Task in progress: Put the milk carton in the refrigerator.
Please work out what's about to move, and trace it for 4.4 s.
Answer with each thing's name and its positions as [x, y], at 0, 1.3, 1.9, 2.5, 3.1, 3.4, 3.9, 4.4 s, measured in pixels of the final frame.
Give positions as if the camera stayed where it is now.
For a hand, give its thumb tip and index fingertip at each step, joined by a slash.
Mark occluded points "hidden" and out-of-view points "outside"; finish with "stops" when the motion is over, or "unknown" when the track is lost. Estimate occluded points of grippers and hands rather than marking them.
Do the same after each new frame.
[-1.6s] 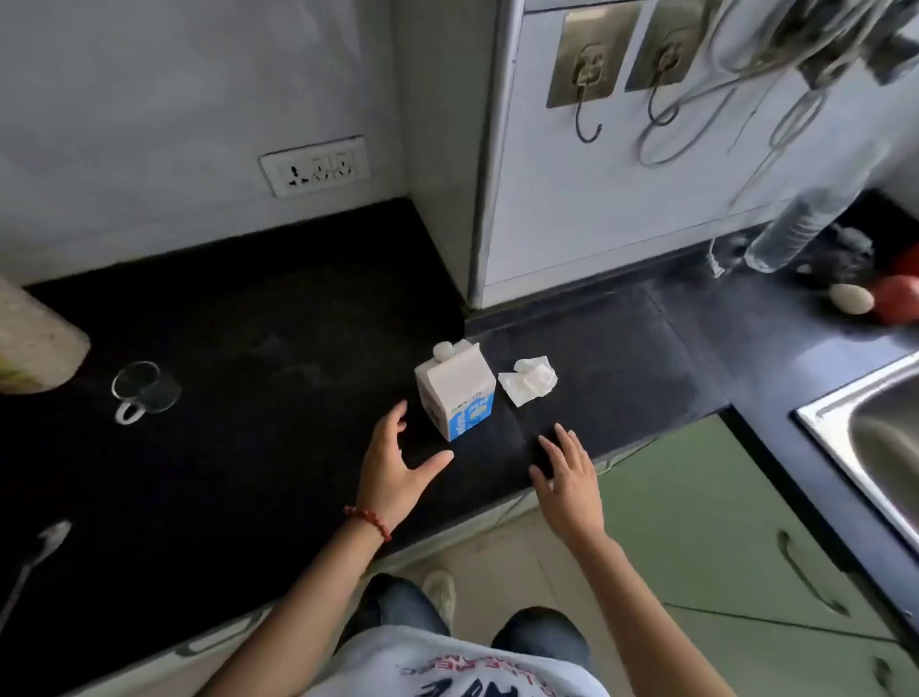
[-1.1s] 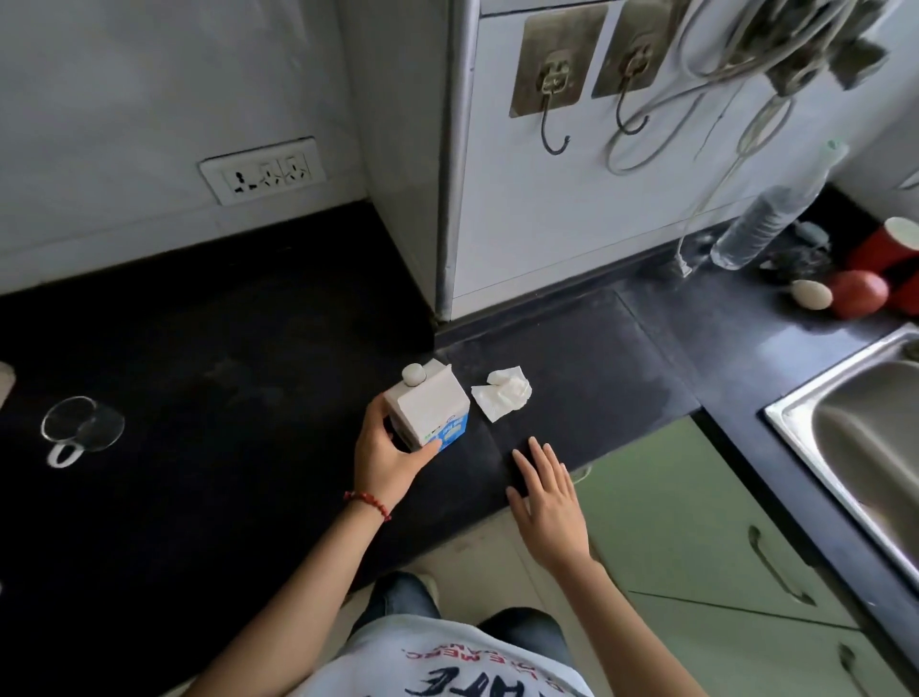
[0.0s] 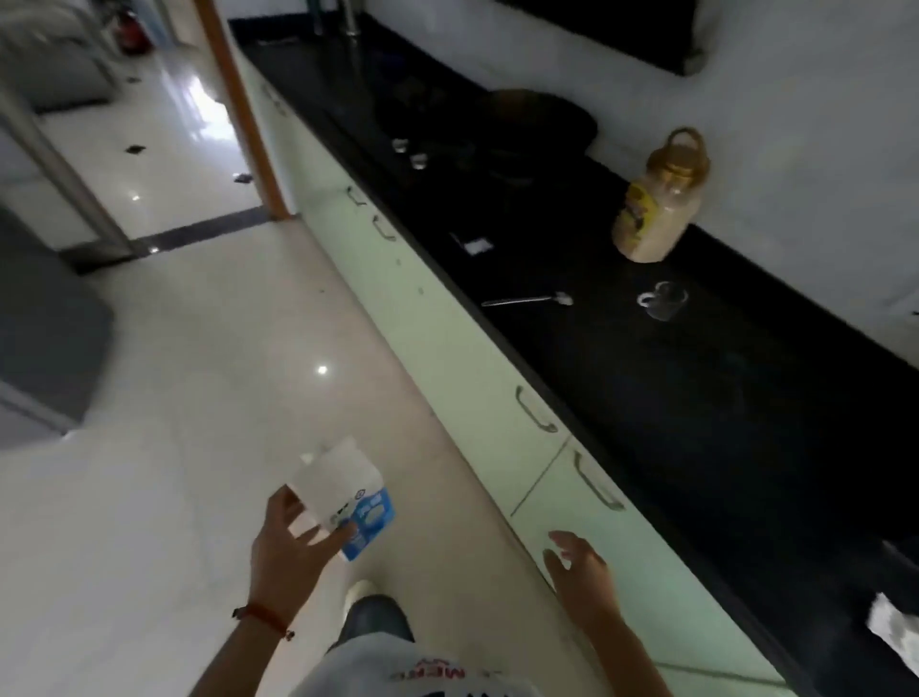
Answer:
white and blue milk carton: [345, 497] outside outside outside outside outside outside outside
left hand: [353, 525]/[314, 480] outside outside outside outside outside outside outside
right hand: [546, 550]/[546, 531] [89, 304]/[95, 307] outside outside outside outside outside outside

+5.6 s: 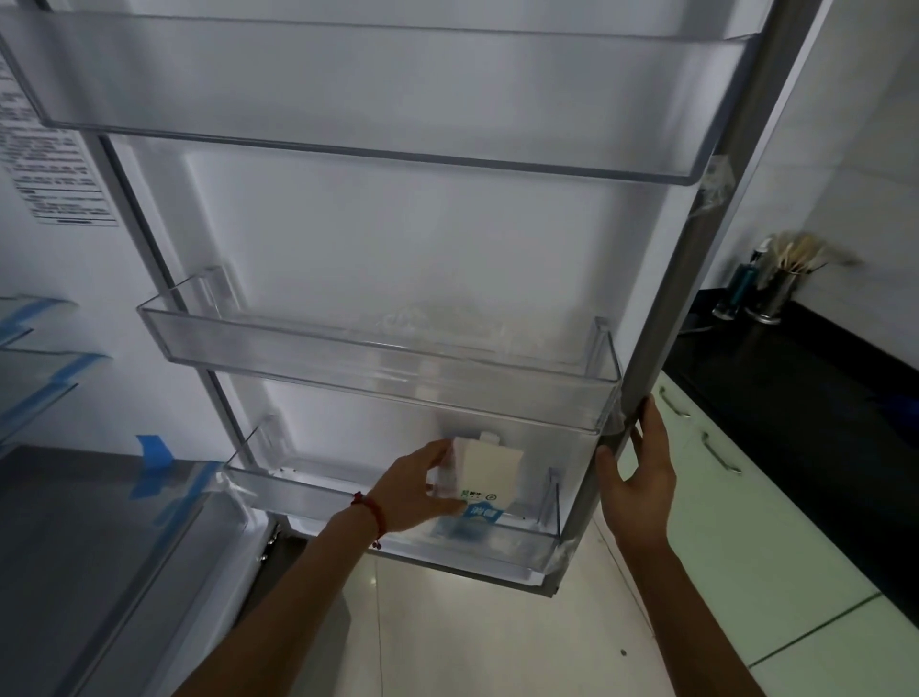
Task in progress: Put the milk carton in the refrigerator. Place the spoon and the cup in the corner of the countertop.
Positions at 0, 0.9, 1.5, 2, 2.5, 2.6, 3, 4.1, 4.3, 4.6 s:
white and blue milk carton: [480, 486] [418, 543] [418, 543] hidden hidden hidden hidden hidden hidden hidden
grey upper refrigerator door: [424, 280] [444, 346] [221, 659] hidden hidden hidden hidden hidden hidden hidden
left hand: [463, 501]/[461, 448] [386, 597]/[364, 561] outside unknown
right hand: [599, 440]/[642, 392] [652, 546]/[675, 485] outside outside outside outside outside unknown

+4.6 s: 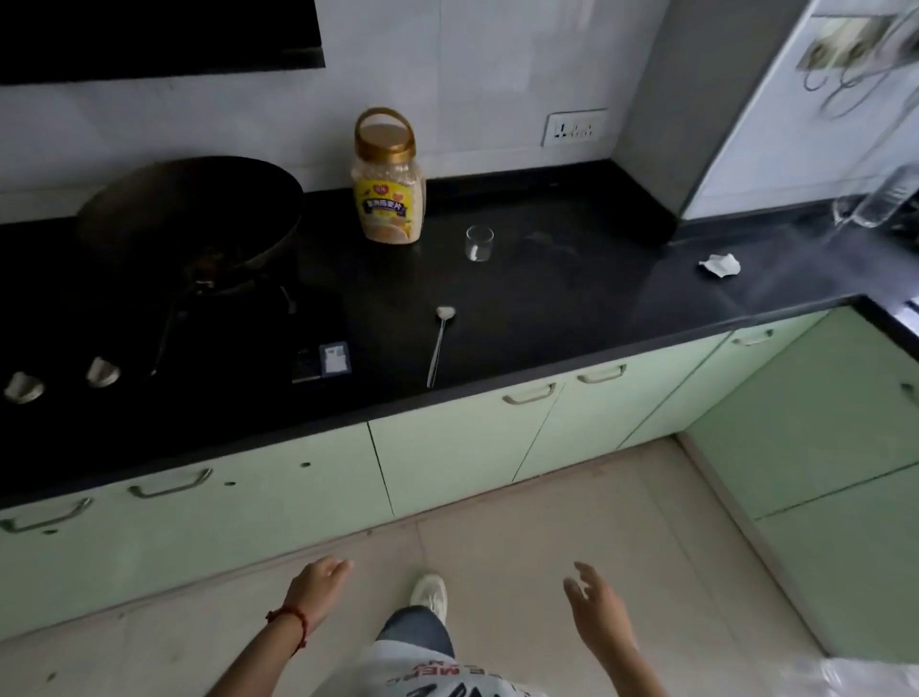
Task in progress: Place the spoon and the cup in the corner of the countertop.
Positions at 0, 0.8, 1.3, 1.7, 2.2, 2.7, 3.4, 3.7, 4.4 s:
metal spoon: [438, 343] [439, 347] [480, 345] [514, 323] [550, 297] [539, 297] [391, 436] [301, 573] outside
small clear glass cup with handle: [478, 243] [478, 243] [478, 243] [478, 243] [480, 243] [468, 245] [262, 544] outside outside
left hand: [347, 566]/[346, 586] [361, 483]/[370, 496] [360, 445]/[371, 440] [422, 300]/[431, 292] [478, 246]/[472, 253] [466, 253]/[473, 258] [276, 570]/[302, 572] outside outside
right hand: [565, 582]/[573, 566] [440, 301]/[451, 300] [444, 299]/[447, 308] [504, 280]/[503, 288] [543, 261]/[544, 258] [531, 261]/[531, 255] [352, 401]/[342, 404] [243, 553]/[234, 567] outside

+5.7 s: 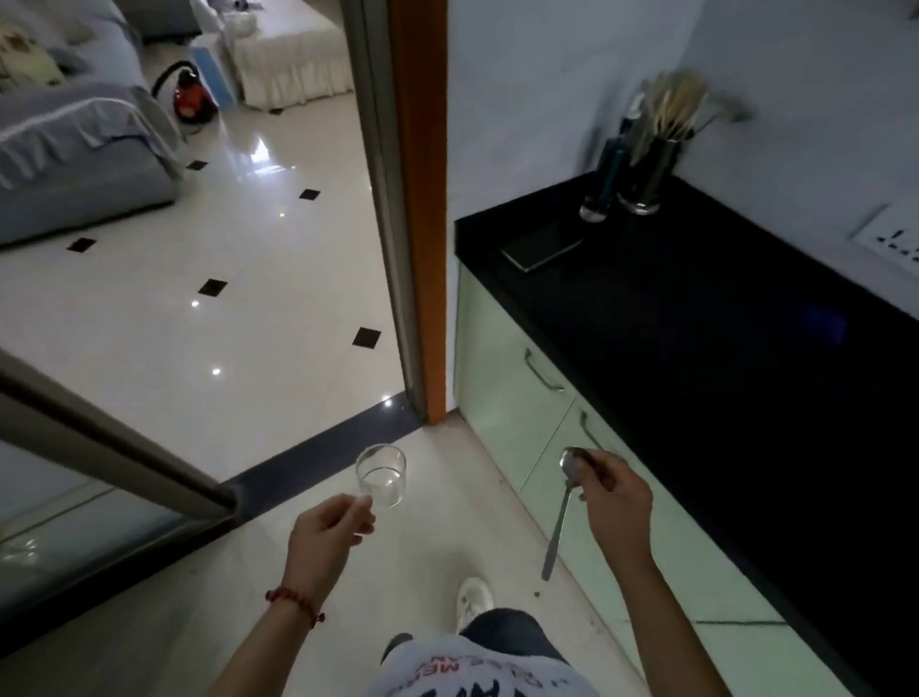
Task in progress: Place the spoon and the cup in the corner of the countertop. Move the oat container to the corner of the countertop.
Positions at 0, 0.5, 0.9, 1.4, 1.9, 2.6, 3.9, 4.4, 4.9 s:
metal spoon: [560, 513] [597, 348] [618, 285] [680, 242] [710, 240] [706, 201] hidden hidden hidden
small clear glass cup with handle: [382, 476] [492, 292] [564, 213] [647, 209] [678, 210] [673, 218] stops
left hand: [369, 499]/[379, 512] [476, 314]/[480, 328] [546, 226]/[541, 237] [632, 219]/[631, 226] [669, 215]/[668, 225] [646, 238]/[647, 229] [634, 258]/[642, 238] [631, 254]/[639, 249] [670, 332]/[683, 337]
right hand: [570, 462]/[566, 456] [621, 312]/[614, 307] [650, 264]/[649, 257] [715, 227]/[716, 214] [742, 228]/[745, 219] [735, 188]/[739, 174] [691, 131]/[695, 126] [754, 273]/[772, 277] [724, 470]/[739, 490]

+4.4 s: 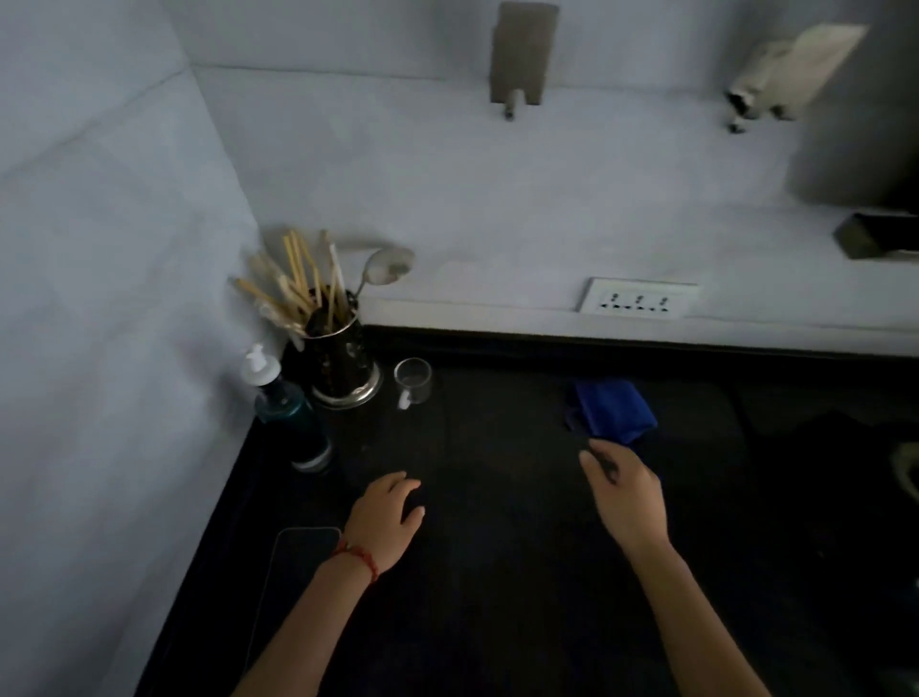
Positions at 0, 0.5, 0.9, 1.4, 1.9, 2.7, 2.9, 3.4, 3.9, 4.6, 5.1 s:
left hand: [423, 501]/[419, 471] [588, 628]/[591, 595] outside outside outside outside outside outside outside outside outside
right hand: [583, 454]/[591, 434] outside outside unknown

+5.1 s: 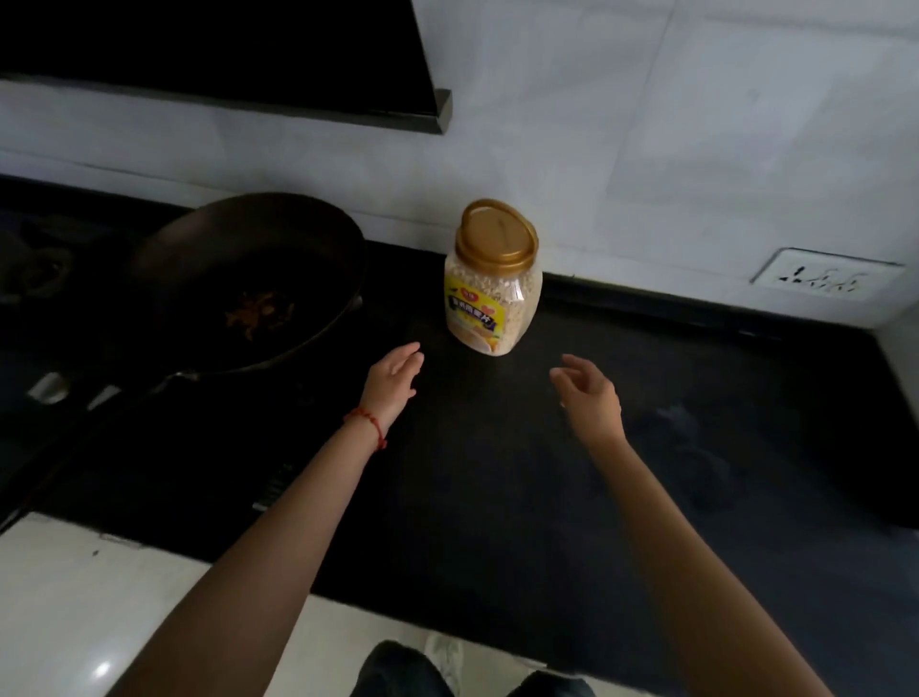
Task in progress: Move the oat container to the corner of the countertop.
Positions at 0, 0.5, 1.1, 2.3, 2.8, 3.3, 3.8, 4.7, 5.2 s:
oat jar with gold lid and yellow label: [491, 286] [490, 285] [496, 291] [471, 465] outside outside outside outside outside
left hand: [421, 351]/[418, 342] [444, 264]/[455, 263] [477, 321]/[465, 274] [457, 460]/[414, 451] outside outside outside outside outside
right hand: [553, 369]/[562, 354] [509, 301]/[522, 289] [502, 317]/[529, 271] [526, 459]/[490, 408] outside outside outside outside outside

